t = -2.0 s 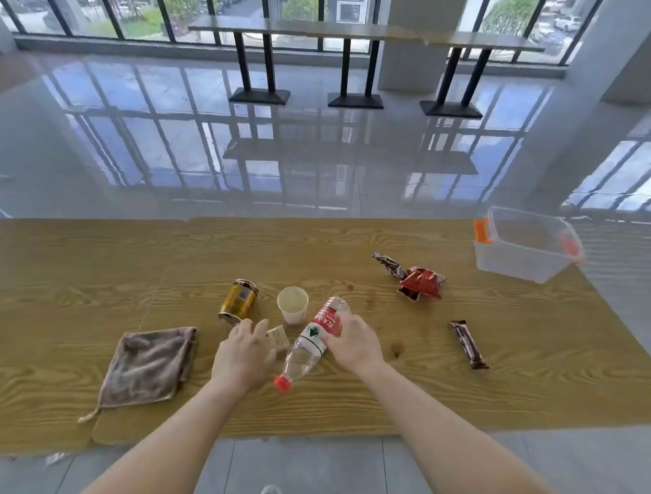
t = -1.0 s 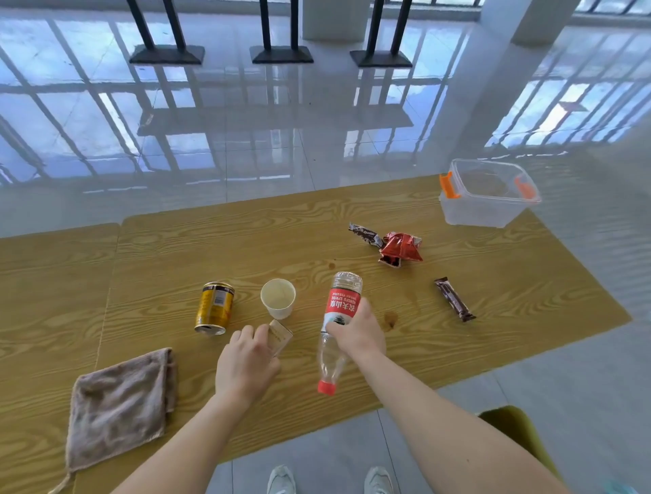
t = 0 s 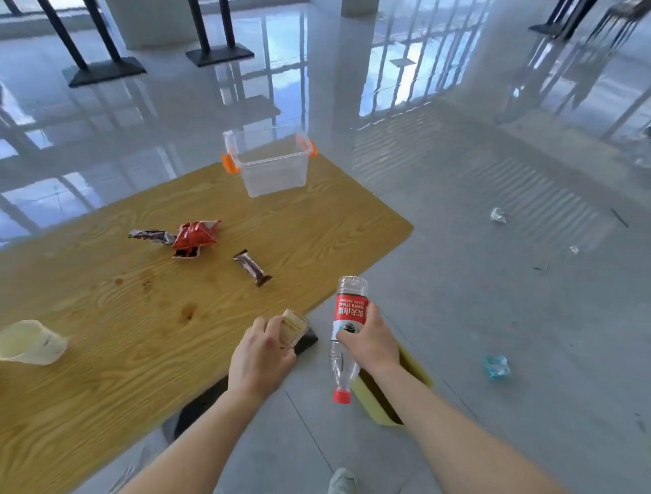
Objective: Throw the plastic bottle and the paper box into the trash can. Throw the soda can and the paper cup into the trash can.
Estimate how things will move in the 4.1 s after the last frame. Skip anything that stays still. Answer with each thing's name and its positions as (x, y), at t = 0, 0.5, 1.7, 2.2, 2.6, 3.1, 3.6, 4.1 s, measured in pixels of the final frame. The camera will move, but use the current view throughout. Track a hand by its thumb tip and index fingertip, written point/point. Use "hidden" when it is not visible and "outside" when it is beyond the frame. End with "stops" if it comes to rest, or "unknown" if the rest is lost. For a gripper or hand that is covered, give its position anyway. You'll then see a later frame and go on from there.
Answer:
clear plastic bottle with red label: (348, 334) (411, 363) (382, 378) stops
small beige paper box: (292, 328) (374, 343) hidden hidden hidden hidden hidden hidden
left hand: (291, 350)/(281, 320) (378, 353)/(371, 332) (377, 356)/(374, 342) (389, 345)/(382, 328) (403, 324)/(392, 298) (330, 322)/(313, 288) (136, 358)/(101, 318) (16, 398)/outside
right hand: (335, 332)/(363, 301) (408, 351)/(430, 327) (400, 366)/(408, 357) (408, 351)/(415, 340) (422, 325)/(428, 310) (370, 305)/(375, 274) (199, 314)/(209, 273) (96, 336)/(99, 300)

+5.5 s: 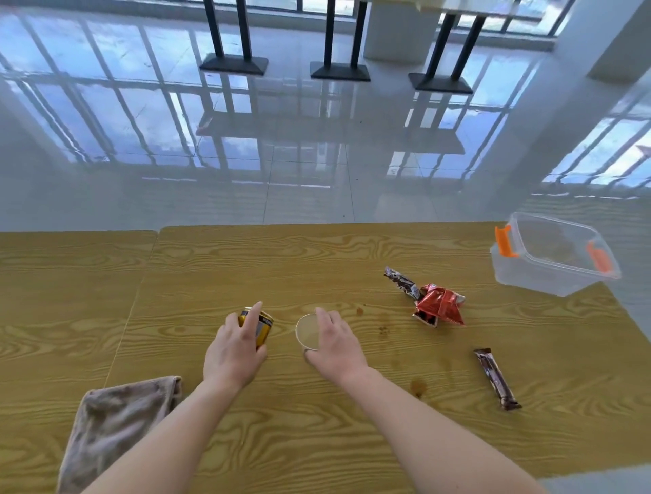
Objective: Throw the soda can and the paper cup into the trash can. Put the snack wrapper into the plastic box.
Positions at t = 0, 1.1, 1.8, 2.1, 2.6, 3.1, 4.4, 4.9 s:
gold soda can: (257, 326) (520, 443) outside outside outside outside outside hidden
white paper cup: (309, 331) outside outside outside outside outside outside hidden
left hand: (265, 343)/(256, 301) outside/(579, 441) outside outside outside outside outside (599, 454)/(584, 394)
right hand: (307, 349)/(319, 307) outside outside outside outside outside outside outside

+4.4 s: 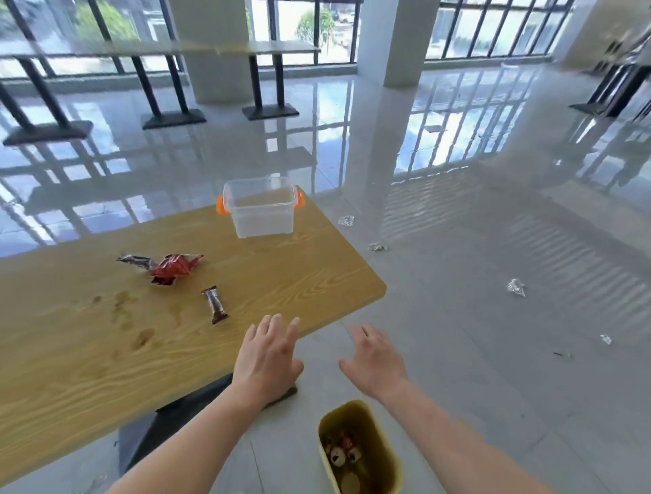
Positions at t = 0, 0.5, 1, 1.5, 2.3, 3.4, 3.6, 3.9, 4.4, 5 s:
clear plastic box with orange latches: (261, 207) (261, 207) (261, 207) (261, 205) (221, 199) outside outside outside stops
brown snack bar wrapper: (215, 305) (215, 305) (215, 305) (215, 305) (215, 305) (215, 305) (215, 305) (215, 305) (215, 305) (176, 277)
left hand: (298, 356)/(295, 316) (192, 306)/(188, 273) (195, 245)/(187, 224) (228, 192)/(215, 186) (180, 198)/(176, 177) outside outside outside outside outside
right hand: (339, 355)/(349, 329) (244, 299)/(261, 272) (246, 236)/(261, 221) (284, 193)/(294, 190) (253, 181)/(255, 184) (23, 301)/(16, 298) (27, 318)/(14, 311) (31, 330)/(24, 315) (123, 295)/(127, 281) (182, 284)/(180, 281)

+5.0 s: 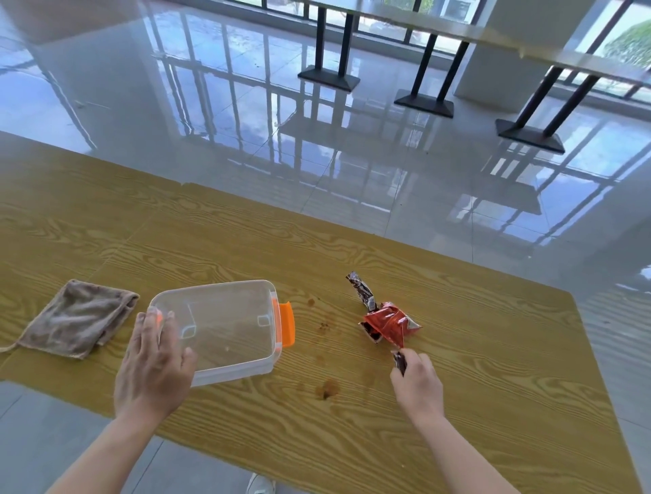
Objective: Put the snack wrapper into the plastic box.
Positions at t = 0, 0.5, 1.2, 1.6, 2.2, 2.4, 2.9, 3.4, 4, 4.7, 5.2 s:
brown snack bar wrapper: (401, 364) (219, 327) (234, 322) stops
red snack bag: (393, 323) (393, 323) (383, 317) (384, 315) (228, 320) (221, 336) (225, 346) stops
small dark red snack packet: (371, 331) (371, 331) (371, 331) (371, 331) (371, 331) (371, 331) (371, 331) (364, 334) (248, 299) (255, 342) (255, 342)
right hand: (398, 368)/(396, 358) (230, 333)/(225, 323) (376, 330)/(392, 298) (382, 324)/(391, 297) (232, 337)/(215, 293) (232, 343)/(215, 314) (302, 298)/(299, 286) (362, 336)/(365, 335) (239, 291)/(242, 299) (335, 286)/(329, 271) (366, 298)/(371, 299)

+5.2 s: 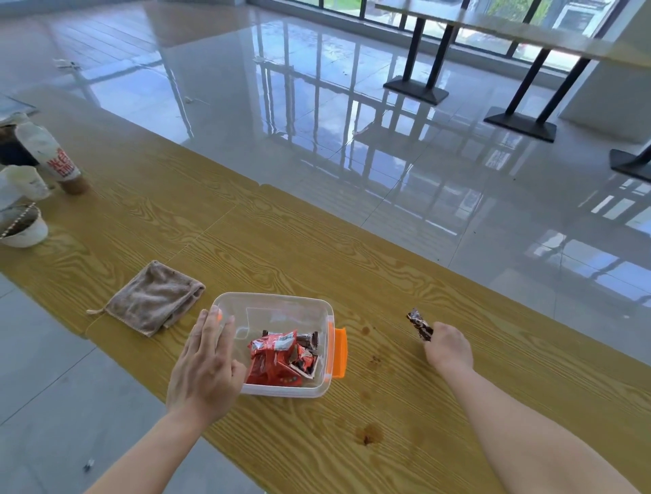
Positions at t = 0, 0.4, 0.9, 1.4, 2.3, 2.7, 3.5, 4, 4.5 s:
clear plastic box with orange latches: (275, 343) (275, 343) (275, 343) (275, 343) (276, 343) (320, 336) (481, 379) (564, 416) (612, 406)
crumpled brown and silver wrapper: (420, 325) (389, 307) (292, 309) outside stops
left hand: (229, 358)/(225, 323) (228, 358)/(224, 322) (227, 358)/(222, 321) (223, 356)/(213, 314) (209, 336)/(213, 341) (257, 321)/(259, 325) (432, 332)/(424, 347) (515, 364)/(512, 373) (580, 370)/(580, 379)
right hand: (428, 339)/(434, 342) (394, 317)/(402, 325) (304, 322)/(302, 319) (307, 338)/(301, 327) (335, 350)/(337, 343) (383, 351)/(387, 353) (573, 437)/(584, 446) outside outside

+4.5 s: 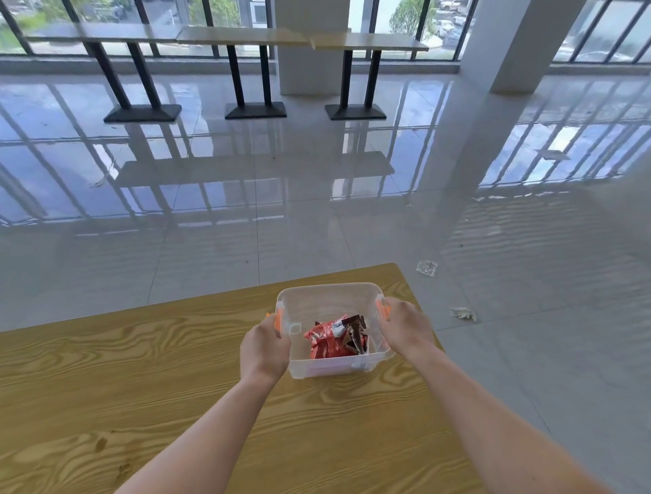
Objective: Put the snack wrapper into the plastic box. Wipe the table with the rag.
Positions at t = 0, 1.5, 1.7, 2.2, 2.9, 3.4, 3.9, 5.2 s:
clear plastic box with orange latches: (333, 329) (346, 311) stops
left hand: (280, 332)/(281, 341) (296, 317)/(271, 275) (262, 331)/(231, 287) (115, 425)/(63, 378) outside outside outside outside
right hand: (386, 310)/(384, 309) (333, 312)/(338, 290) (291, 332)/(297, 294) (155, 409)/(164, 348) outside outside outside outside

